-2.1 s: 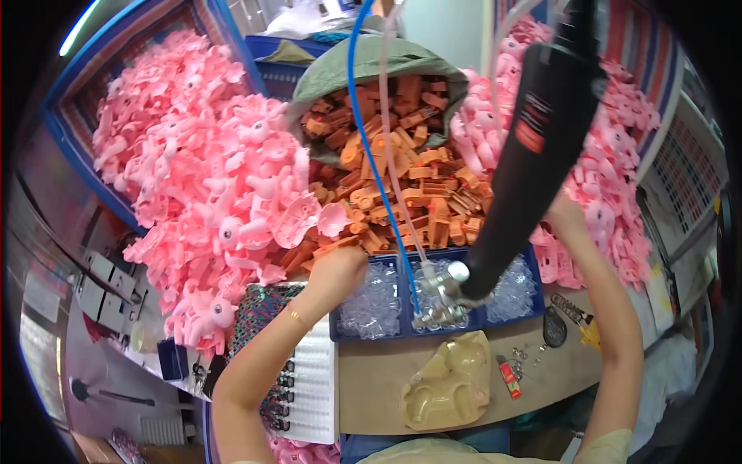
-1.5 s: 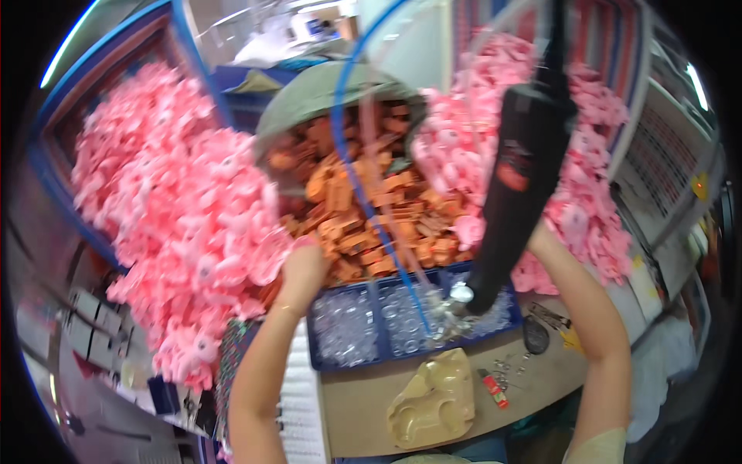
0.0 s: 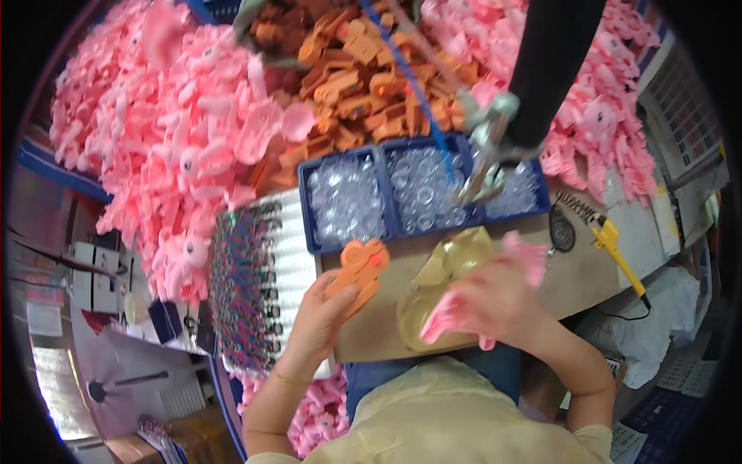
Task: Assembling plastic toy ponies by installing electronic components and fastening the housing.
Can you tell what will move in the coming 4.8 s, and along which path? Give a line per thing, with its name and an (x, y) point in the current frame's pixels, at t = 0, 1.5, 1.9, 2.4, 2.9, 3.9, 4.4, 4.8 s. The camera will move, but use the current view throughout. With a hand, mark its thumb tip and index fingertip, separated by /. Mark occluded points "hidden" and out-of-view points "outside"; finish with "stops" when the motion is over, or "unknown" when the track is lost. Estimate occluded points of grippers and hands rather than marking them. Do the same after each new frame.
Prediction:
orange plastic gearbox: (357, 274) (431, 313) (432, 353) (458, 302) stops
pink pony shell half: (487, 296) (454, 285) stops
wire harness with circuit board and speaker: hidden hidden hidden hidden hidden (261, 323) (404, 348) (427, 343)
left hand: (358, 283)/(357, 267) (431, 339)/(421, 299) (415, 370)/(430, 333) (464, 327)/(456, 293) (261, 338)/(256, 338) (244, 321)/(248, 315) (396, 361)/(393, 341) (423, 356)/(422, 351)
right hand: (471, 305)/(472, 280) (452, 306)/(454, 304) (468, 357)/(464, 325) (490, 301)/(475, 277) (518, 280)/(510, 269) (434, 345)/(428, 339) (429, 356)/(424, 351) (431, 353)/(431, 348)

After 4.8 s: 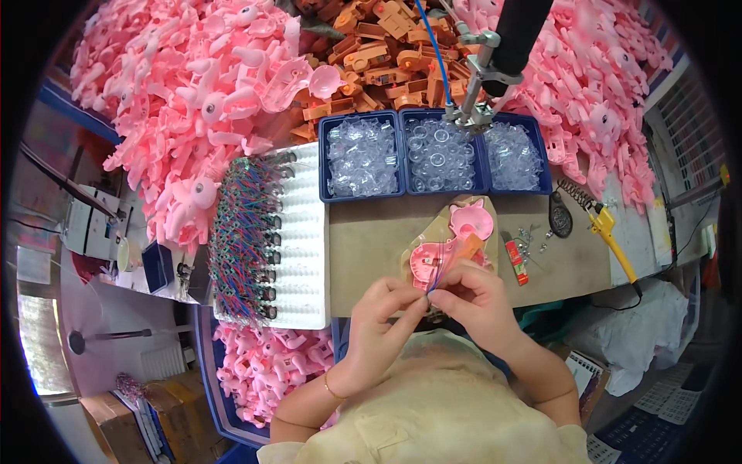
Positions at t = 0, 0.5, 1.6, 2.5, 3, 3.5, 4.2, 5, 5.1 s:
wire harness with circuit board and speaker: (429, 290) (402, 283) (428, 257) (430, 254) (422, 255) (397, 250) (405, 265) (399, 273) (397, 274)
yellow soldering gun: (604, 224) (604, 224) (604, 224) (604, 224) (604, 224) (604, 224) (615, 229) (598, 278) (591, 269)
left hand: (424, 304)/(423, 300) (397, 290)/(403, 288) (423, 270)/(422, 267) (423, 266)/(423, 260) (410, 251)/(414, 258) (374, 260)/(374, 238) (406, 288)/(406, 277) (395, 260)/(390, 253) (393, 259)/(392, 255)
right hand: (432, 301)/(432, 295) (448, 319)/(449, 316) (441, 257)/(437, 248) (437, 261)/(434, 254) (440, 264)/(443, 257) (409, 256)/(404, 256) (607, 257)/(617, 239) (608, 304)/(622, 281) (607, 295)/(616, 269)

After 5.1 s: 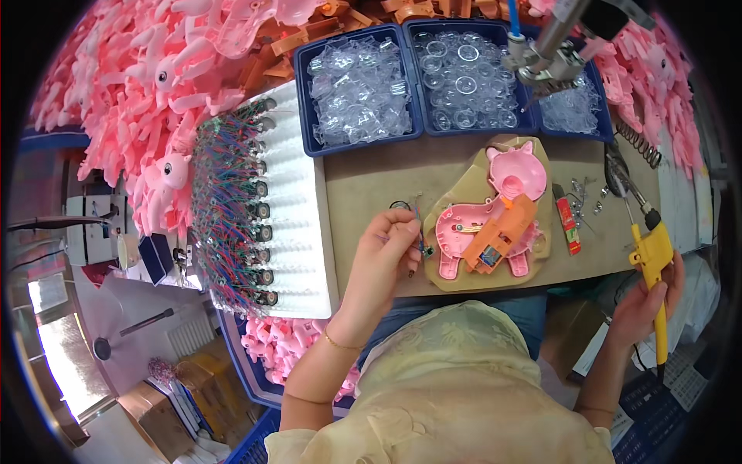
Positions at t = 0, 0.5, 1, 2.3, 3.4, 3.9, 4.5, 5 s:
wire harness with circuit board and speaker: (420, 241) (416, 240) (432, 242) (430, 228) (427, 225) (426, 224) (424, 235) (425, 219)
yellow soldering gun: (653, 253) (642, 252) (646, 266) (559, 336) (533, 328) (553, 339) (584, 312) (570, 312)
left hand: (414, 223)/(413, 215) (404, 221)/(409, 223) (453, 280)/(456, 273) (470, 259)/(469, 252) (472, 259)/(471, 256) (472, 259)/(471, 256) (457, 266)/(460, 261) (476, 256)/(474, 250)
right hand: (664, 288)/(675, 255) (654, 288)/(664, 254) (653, 309)/(665, 266) (550, 392)/(590, 344) (526, 370)/(545, 347) (534, 380)/(567, 356) (568, 382)/(613, 329) (560, 365)/(598, 317)

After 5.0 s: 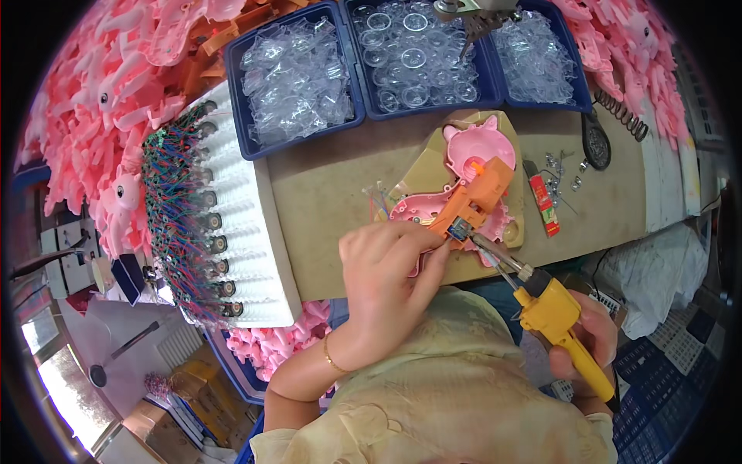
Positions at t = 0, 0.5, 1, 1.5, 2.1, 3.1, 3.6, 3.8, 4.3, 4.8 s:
wire harness with circuit board and speaker: (383, 211) (384, 207) (385, 204) (401, 246) (377, 220) (375, 226) (373, 224) (371, 223) (405, 251) (383, 238)
yellow soldering gun: (550, 311) (539, 308) (537, 319) (572, 294) (573, 299) (536, 321) (542, 323) (542, 318) (591, 283) (599, 274)
left hand: (441, 250)/(437, 243) (440, 249)/(439, 243) (440, 247)/(438, 243) (373, 287)/(367, 266) (444, 259)/(446, 249) (439, 267)/(437, 263) unknown
right hand: (542, 360)/(581, 313) (533, 361)/(564, 326) (528, 362)/(552, 331) (569, 361)/(607, 310) (563, 360)/(604, 304) (526, 366)/(559, 339) (525, 366)/(565, 340) (532, 364)/(568, 332) (591, 334)/(621, 285) (601, 319)/(625, 275)

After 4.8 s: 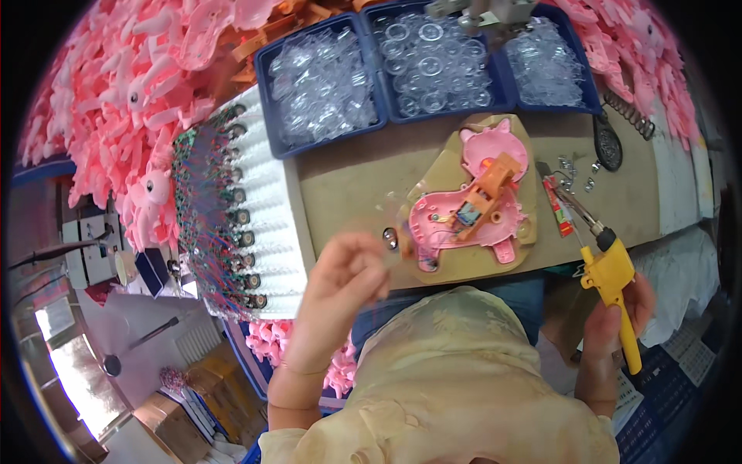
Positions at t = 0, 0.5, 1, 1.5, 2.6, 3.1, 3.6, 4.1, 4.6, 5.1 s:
orange plastic gearbox: (483, 196) (466, 179) (485, 218) (470, 209) (466, 222) stops
wire harness with circuit board and speaker: (400, 235) (395, 238) (390, 241) (388, 235) hidden (388, 251) (385, 254) (385, 253) (384, 255) (391, 248)
yellow soldering gun: (609, 271) (621, 259) (614, 253) (571, 197) (602, 211) (595, 306) (547, 333) (542, 332) (539, 336) (574, 318)
left hand: (380, 280)/(381, 252) (428, 217)/(434, 208) (451, 278)/(458, 264) (422, 268)/(436, 260) (445, 256)/(453, 243) (469, 261)/(467, 253) (456, 259)/(455, 255) (461, 258)/(457, 252) (461, 261)/(458, 256) (463, 254)/(461, 252)
right hand: (611, 316)/(634, 272) (619, 300)/(639, 263) (613, 296)/(631, 257) (527, 243)/(541, 224) (589, 272)/(617, 216) (581, 366)/(618, 304) (525, 382)/(565, 346) (520, 376)/(559, 349) (520, 375)/(549, 350) (557, 361)/(579, 311)

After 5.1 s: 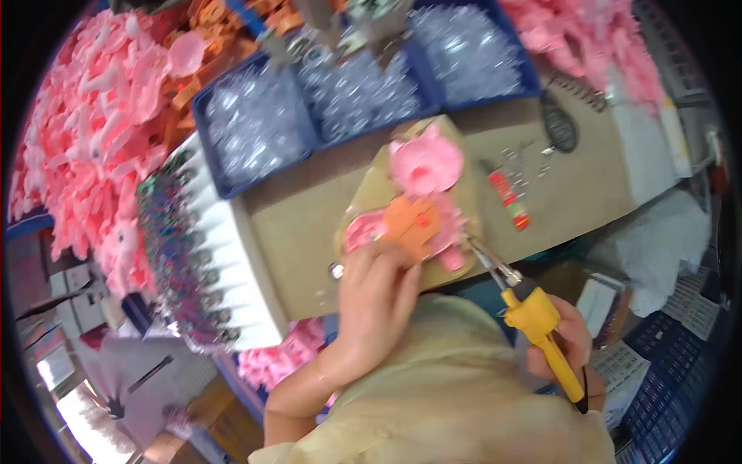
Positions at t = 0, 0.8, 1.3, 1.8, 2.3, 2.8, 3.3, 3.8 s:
orange plastic gearbox: (412, 226) (412, 226) (412, 226) (392, 204) (418, 259) (373, 272) stops
wire harness with circuit board and speaker: (335, 274) (304, 313) (304, 313) (281, 240) (365, 247) (350, 247) (354, 254) (361, 252)
yellow soldering gun: (532, 314) (612, 132) stops
left hand: (406, 269)/(403, 267) outside (301, 380)/(283, 364) (287, 231)/(294, 215) (377, 284)/(368, 256) (358, 262)/(348, 261) (357, 280)/(348, 275) (361, 277)/(352, 252)
right hand: (527, 358)/(542, 304) (574, 215)/(571, 203) (490, 222)/(485, 212) (445, 196)/(444, 179) (429, 257)/(412, 229) (376, 264)/(371, 251) (384, 251)/(388, 248) (378, 244)/(389, 238)

